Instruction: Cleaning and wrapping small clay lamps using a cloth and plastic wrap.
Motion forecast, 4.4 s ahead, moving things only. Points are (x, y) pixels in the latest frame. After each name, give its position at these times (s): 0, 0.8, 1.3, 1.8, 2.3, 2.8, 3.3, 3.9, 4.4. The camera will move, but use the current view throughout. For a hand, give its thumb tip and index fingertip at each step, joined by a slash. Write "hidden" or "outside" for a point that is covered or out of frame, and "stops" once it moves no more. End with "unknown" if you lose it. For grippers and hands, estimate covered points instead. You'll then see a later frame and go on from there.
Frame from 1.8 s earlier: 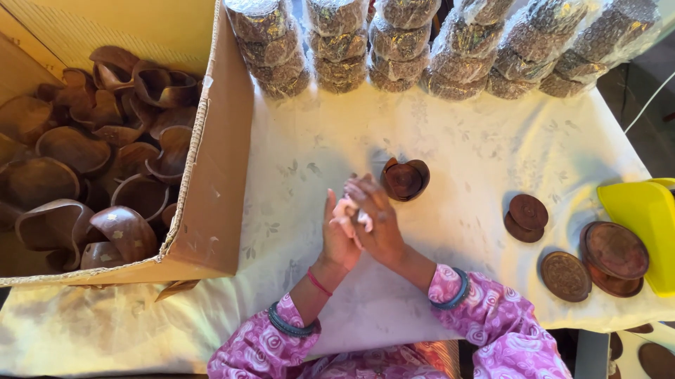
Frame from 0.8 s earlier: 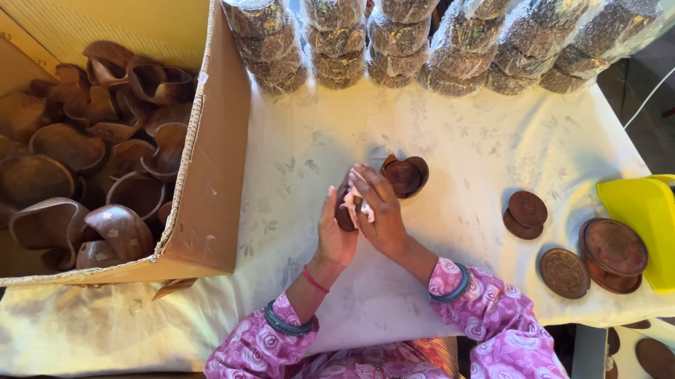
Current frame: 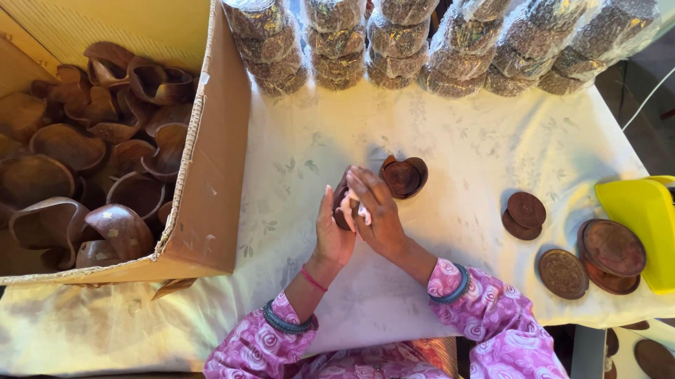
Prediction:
pink cloth: (354, 207) (360, 206) (347, 222) (357, 217) (363, 203) (351, 219) (365, 210) (352, 217) (351, 215)
small round brown disc: (343, 212) (345, 214) (329, 199) (346, 215) (342, 208) (336, 201) (337, 202) hidden hidden
left hand: (325, 186)/(355, 172) (339, 189)/(354, 170) (318, 185)/(335, 161) (338, 203)/(359, 197) (328, 187)/(343, 168) (325, 182)/(332, 174) (316, 179)/(338, 167) (336, 188)/(363, 172) (336, 188)/(363, 176)
right hand: (358, 209)/(350, 176) (361, 199)/(357, 171) (346, 222)/(341, 189) (354, 212)/(352, 182) (359, 196)/(364, 174) (347, 225)/(344, 200) (365, 208)/(368, 188) (350, 216)/(348, 193) (350, 213)/(348, 192)

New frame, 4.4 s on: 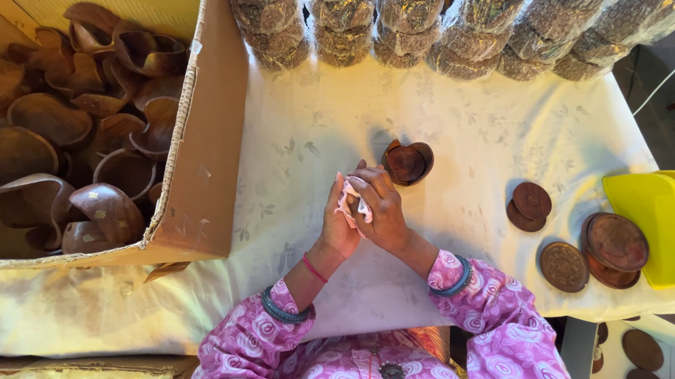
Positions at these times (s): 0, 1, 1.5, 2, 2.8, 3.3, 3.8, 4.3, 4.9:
pink cloth: (352, 203) (375, 174) (470, 156) (470, 162) (456, 162) (448, 162) (451, 167) (453, 171) (319, 179)
small round brown disc: hidden (356, 197) (336, 174) (363, 169) (406, 162) stops
small round brown disc: (532, 200) (532, 200) (532, 200) (532, 200) (532, 200) (536, 211) (498, 166) (321, 157) (328, 158)
left hand: (337, 175)/(366, 162) (346, 182)/(363, 160) (335, 144)/(348, 130) (451, 174)/(464, 132) (495, 182)/(502, 152) (527, 229)/(556, 187) (511, 174)/(509, 162) (298, 138)/(329, 130) (301, 142)/(332, 129)
right hand: (352, 201)/(350, 179) (377, 179)/(376, 152) (463, 146)/(463, 142) (475, 143)/(477, 140) (443, 163)/(448, 148) (447, 162)/(452, 150) (437, 170)/(437, 158) (449, 188)/(444, 168) (332, 194)/(320, 167)

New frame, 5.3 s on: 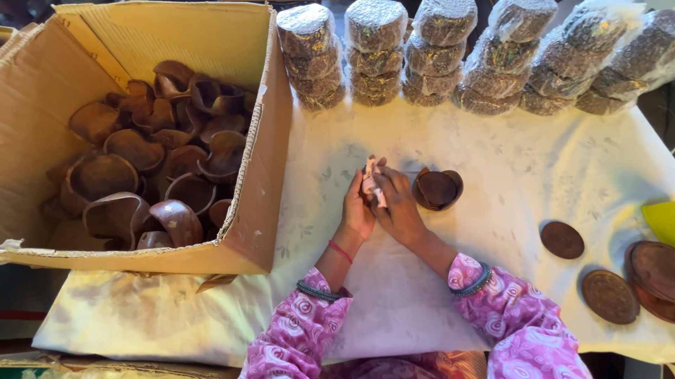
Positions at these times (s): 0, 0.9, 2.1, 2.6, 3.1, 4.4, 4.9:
pink cloth: (373, 181) (363, 193) (379, 171) (366, 189) (365, 186) (382, 206) (404, 181)
small round brown disc: (368, 186) (366, 171) (365, 184) (365, 182) (367, 180) (367, 186) (388, 195)
left hand: (357, 170)/(376, 158) (345, 160)/(371, 146) (343, 165)/(372, 155) (343, 162)/(372, 152) (345, 163)/(374, 154) (353, 167)/(373, 157) (375, 175)/(390, 174)
right hand: (380, 198)/(377, 174) (373, 206)/(365, 181) (380, 189)/(377, 161) (375, 200)/(367, 176) (374, 201)/(364, 176) (385, 227)/(373, 204) (399, 195)/(401, 166)

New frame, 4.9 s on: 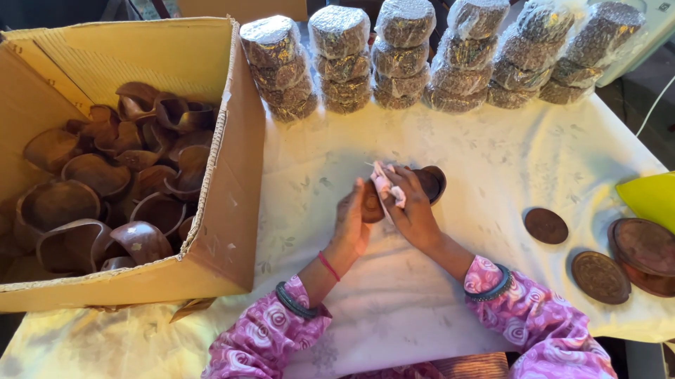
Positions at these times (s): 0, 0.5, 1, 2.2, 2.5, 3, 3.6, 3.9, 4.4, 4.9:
pink cloth: (386, 184) (370, 205) (367, 210) (366, 221) (376, 203) (377, 198) (389, 205) (401, 199) (405, 202) (376, 250)
small round brown disc: (371, 201) (362, 210) hidden (356, 202) (363, 209) (368, 214) (368, 199) (374, 187) (385, 184) (383, 178)
left hand: (357, 182)/(371, 180) (351, 184)/(381, 179) (345, 182)/(375, 174) (341, 183)/(360, 190) (351, 185)/(381, 177) (357, 190)/(380, 184) (355, 185)/(375, 194) (360, 183)/(360, 178) (378, 191)/(376, 189) (374, 185)/(370, 183)
right hand: (383, 198)/(382, 169) (370, 218)/(368, 194) (364, 227)/(357, 199) (370, 231)/(367, 205) (373, 217)/(370, 189) (375, 217)/(374, 187) (382, 203)/(384, 195) (390, 196)/(391, 192) (398, 194)/(399, 194) (375, 256)/(379, 243)

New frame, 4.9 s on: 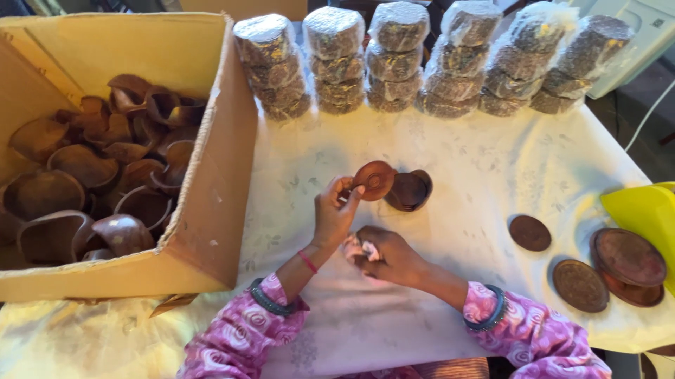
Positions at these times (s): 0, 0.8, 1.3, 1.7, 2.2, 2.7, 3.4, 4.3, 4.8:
pink cloth: (361, 251) (372, 263) (376, 265) (378, 256) (380, 245) (383, 235) (340, 176) (340, 195) (330, 211)
small round brown disc: (373, 180) (398, 187) (402, 188) (398, 184) stops
small round brown disc: (529, 233) (529, 233) (529, 233) (529, 233) (524, 222) (419, 148) (331, 198) (327, 195) (322, 192)
left hand: (361, 186)/(357, 184) (398, 179)/(389, 171) (417, 183)/(413, 170) (519, 242)/(540, 207) (516, 238)/(537, 209) (427, 161)/(425, 143) (309, 180)/(337, 169) (311, 179)/(335, 169) (304, 176)/(330, 166)
right hand: (359, 256)/(364, 244) (368, 271)/(365, 249) (371, 269)/(365, 246) (369, 257)/(365, 240) (369, 248)/(367, 229) (368, 234)/(368, 208) (337, 183)/(348, 156) (337, 210)/(333, 195) (337, 226)/(323, 209)

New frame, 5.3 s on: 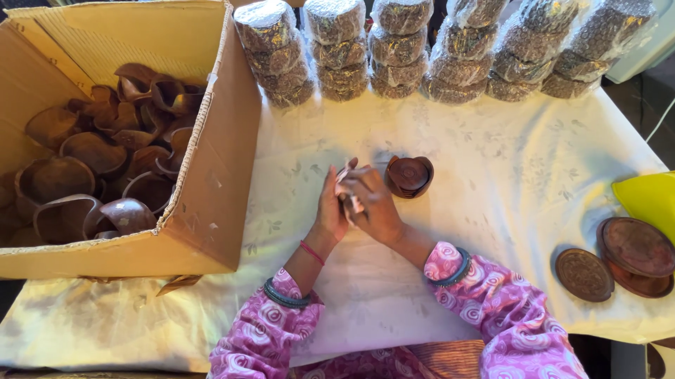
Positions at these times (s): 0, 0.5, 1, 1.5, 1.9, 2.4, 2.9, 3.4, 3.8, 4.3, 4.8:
pink cloth: (347, 193) (357, 186) (350, 187) (341, 201) (349, 192) (357, 185) (341, 204) (361, 189) (355, 190) (346, 196) (347, 195)
right hand: (349, 197)/(344, 182) (353, 184)/(353, 170) (350, 201)/(341, 188) (342, 208)/(336, 194) (348, 196)/(344, 182) (353, 184)/(353, 169) (346, 216)/(335, 204) (357, 187)/(357, 174) (353, 190)/(353, 176) (346, 207)/(339, 196) (345, 201)/(342, 186)

